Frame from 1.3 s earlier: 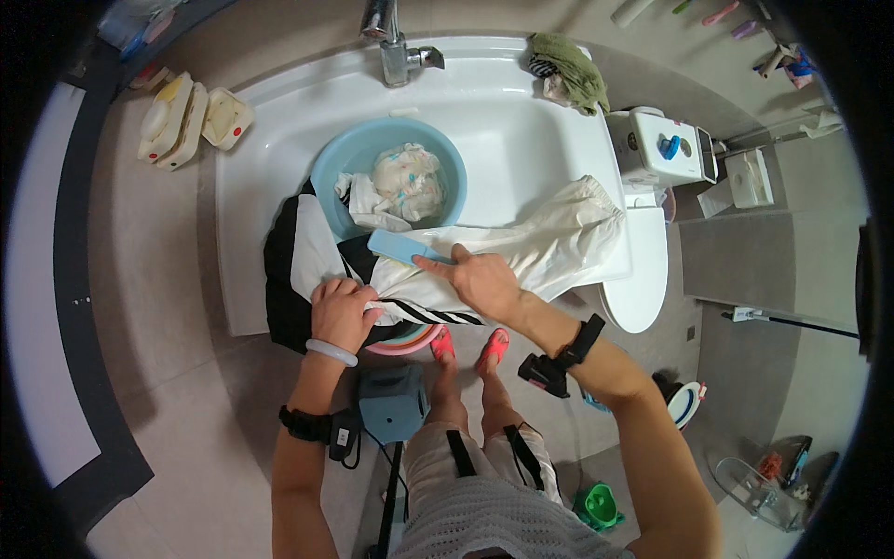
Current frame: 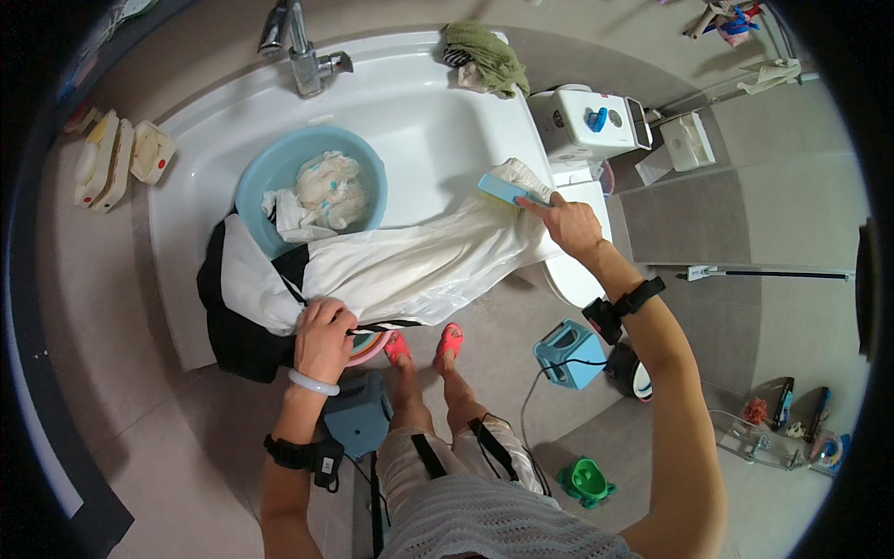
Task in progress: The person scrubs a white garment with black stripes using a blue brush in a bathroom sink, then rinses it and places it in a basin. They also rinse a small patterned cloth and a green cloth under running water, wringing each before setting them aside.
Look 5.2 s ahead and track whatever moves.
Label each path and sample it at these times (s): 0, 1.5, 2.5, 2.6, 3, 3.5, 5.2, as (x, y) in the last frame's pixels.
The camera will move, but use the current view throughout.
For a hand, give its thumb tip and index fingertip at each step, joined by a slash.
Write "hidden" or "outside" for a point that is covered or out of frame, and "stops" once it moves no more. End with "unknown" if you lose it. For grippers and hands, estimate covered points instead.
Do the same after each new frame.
blue scrub brush: (513, 194) (610, 167) (536, 216) (472, 227) (548, 186) (547, 159) (417, 285)
white and black striped garment: (349, 279) (396, 238) (386, 253) (386, 252) (379, 254) (367, 263) (357, 281)
left hand: (347, 336)/(350, 324) (338, 202)/(334, 196) (338, 272)/(320, 264) (338, 275)/(321, 269) (333, 291)/(317, 286) (331, 302)/(315, 293) (337, 319)/(319, 303)
right hand: (551, 215)/(522, 196) (601, 187)/(609, 197) (562, 258)/(549, 223) (515, 262)/(487, 235) (572, 225)/(555, 195) (570, 198)/(561, 170) (473, 319)/(440, 294)

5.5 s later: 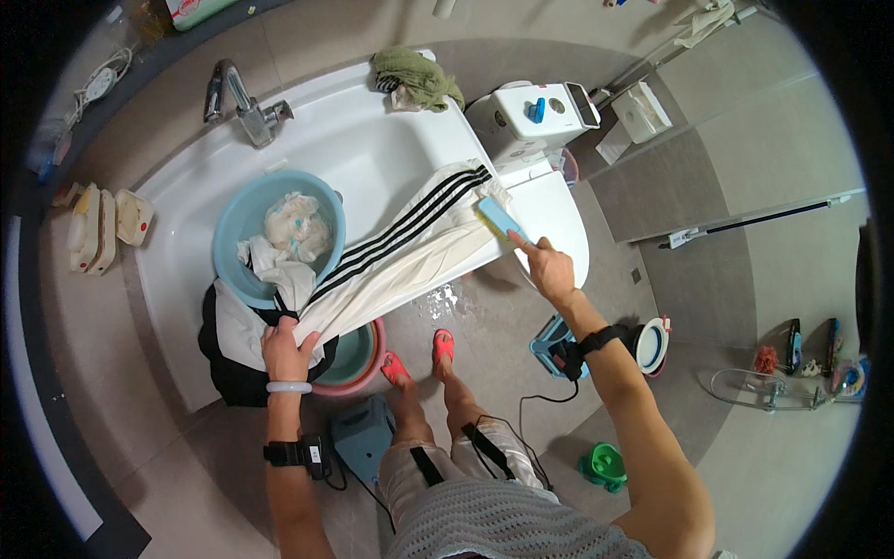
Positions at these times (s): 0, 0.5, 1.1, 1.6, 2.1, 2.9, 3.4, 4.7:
blue scrub brush: (501, 222) (517, 209) (525, 192) (494, 143) (526, 187) (506, 222) (494, 226) (515, 196)
white and black striped garment: (335, 296) (349, 287) (359, 284) (350, 278) (356, 269) (323, 300) (345, 288) (329, 309)
left hand: (314, 338)/(296, 326) (325, 329)/(304, 318) (333, 322)/(310, 312) (332, 319)/(314, 312) (385, 299)/(379, 285) (344, 338)/(342, 333) (352, 334)/(349, 319) (365, 355)/(347, 337)
right hand: (527, 259)/(506, 235) (535, 249)/(521, 221) (553, 228)/(539, 199) (525, 176)/(506, 153) (558, 221)/(539, 197) (532, 264)/(515, 235) (520, 267)/(497, 237) (545, 234)/(524, 206)

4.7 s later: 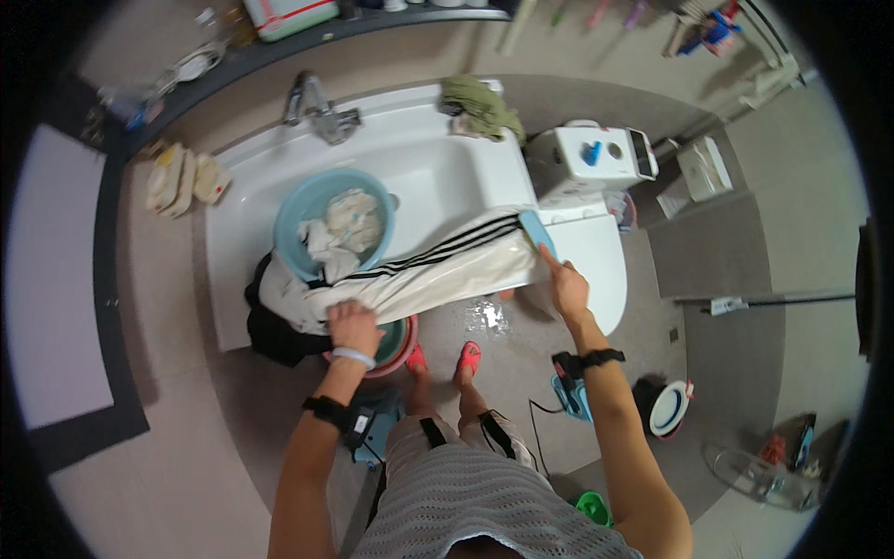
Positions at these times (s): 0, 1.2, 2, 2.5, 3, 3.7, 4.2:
blue scrub brush: (538, 235) (501, 261) (479, 269) (457, 268) (411, 251) (326, 210) (411, 150)
white and black striped garment: (363, 289) (289, 283) (285, 270) (274, 279) (281, 288) (268, 282) (275, 254)
left hand: (381, 333)/(372, 315) (211, 213)/(207, 207) (334, 258)/(334, 257) (247, 235)/(250, 230) (243, 303)/(240, 296) (242, 314)/(235, 309) (255, 273)/(251, 264)
right hand: (557, 273)/(543, 245) (512, 307)/(508, 280) (491, 311)/(487, 287) (472, 307)/(468, 283) (418, 285)/(428, 269) (317, 228)/(323, 240) (392, 188)/(400, 194)

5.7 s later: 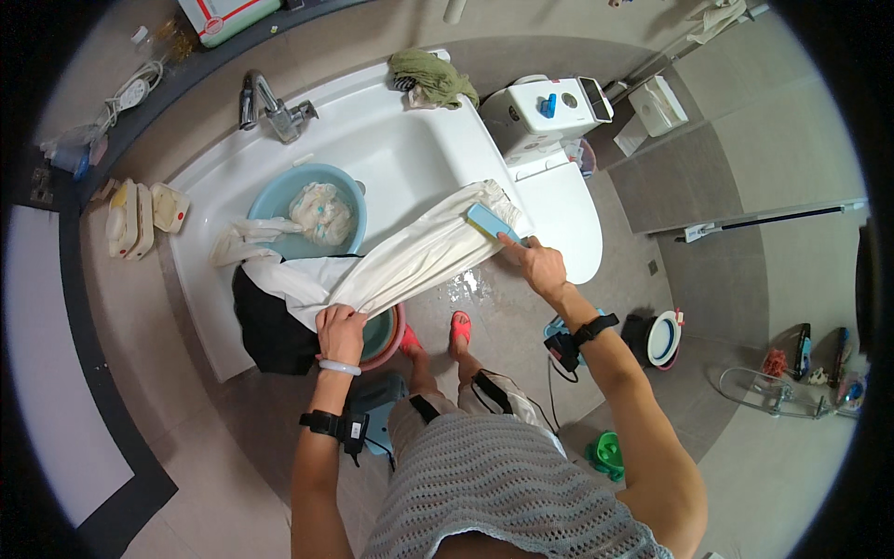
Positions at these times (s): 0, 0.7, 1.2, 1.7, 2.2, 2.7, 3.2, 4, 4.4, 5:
blue scrub brush: (494, 225) (413, 284) (435, 273) (431, 273) (439, 272) (444, 269) (409, 274) (489, 254) (477, 237) (494, 218)
white and black striped garment: (345, 284) (357, 276) (362, 277) (360, 279) (364, 279) (363, 277) (354, 281) (342, 295) (349, 291) (347, 290)
left hand: (362, 322)/(364, 319) (387, 319)/(380, 307) (388, 317)/(380, 303) (383, 311)/(375, 309) (383, 308)/(378, 306) (383, 305)/(377, 305) (381, 305)/(375, 304) (372, 328)/(370, 328) (377, 331)/(371, 327) (370, 324)/(366, 320)
right hand: (519, 259)/(497, 232) (465, 307)/(435, 286) (478, 298)/(449, 278) (477, 297)/(446, 278) (481, 298)/(450, 280) (483, 301)/(454, 282) (457, 295)/(425, 278) (516, 295)/(496, 268) (504, 265)/(482, 244) (519, 247)/(494, 228)

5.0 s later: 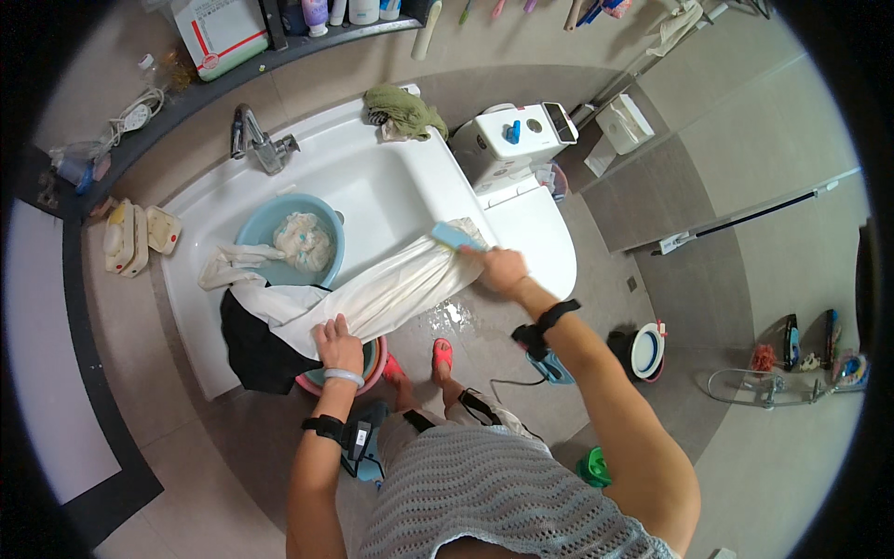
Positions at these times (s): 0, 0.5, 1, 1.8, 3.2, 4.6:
blue scrub brush: (460, 239) (455, 266) (437, 287) (500, 255) (514, 252) (409, 298)
white and black striped garment: (328, 309) (338, 308) (348, 307) (349, 303) (350, 296) (353, 292)
left hand: (350, 341)/(346, 338) (359, 335)/(356, 337) (369, 325)/(368, 332) (367, 324)/(365, 328) (370, 318)/(369, 319) (373, 306)/(369, 306)
right hand: (484, 264)/(460, 248) (483, 293)/(464, 273) (476, 310)/(448, 292) (513, 289)/(502, 266) (530, 284)/(517, 261) (454, 311)/(426, 295)

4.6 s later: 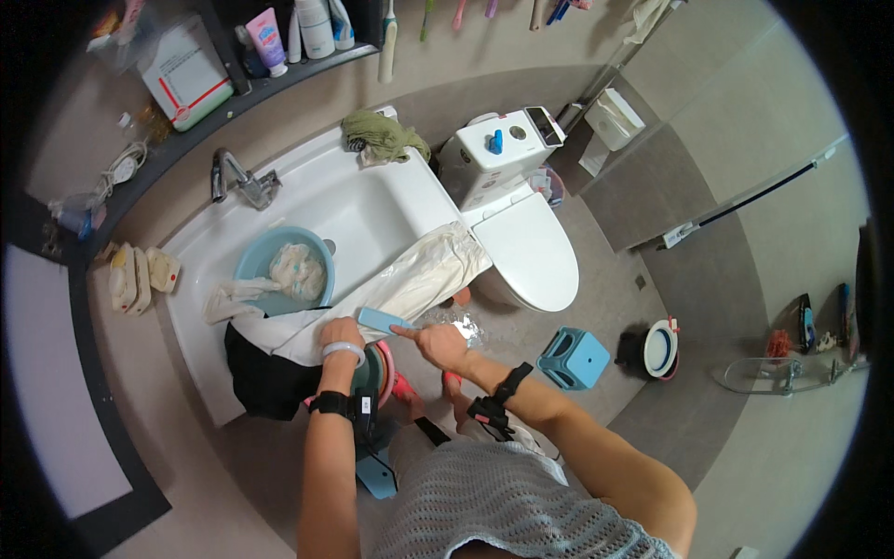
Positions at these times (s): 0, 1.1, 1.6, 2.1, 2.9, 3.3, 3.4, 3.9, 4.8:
blue scrub brush: (386, 323) (461, 228) (472, 212) (476, 210) (475, 189) (391, 275) (410, 273) (410, 257) (438, 266)
white and black striped garment: (331, 320) (351, 295) (356, 299) (360, 297) (347, 288) (346, 288) (344, 292) stops
left hand: (351, 333)/(348, 332) (353, 311)/(346, 313) (358, 312)/(351, 315) (357, 325)/(355, 320) (329, 276)/(322, 280) (363, 316)/(357, 293) (368, 324)/(362, 300) (372, 325)/(364, 303) (379, 319)/(368, 307)
right hand: (432, 332)/(402, 318) (484, 250)/(465, 229) (492, 236)/(485, 215) (480, 241)/(485, 239) (481, 215)/(481, 220) (428, 298)/(404, 277) (450, 289)/(426, 271) (447, 269)/(423, 254) (477, 278)/(455, 262)

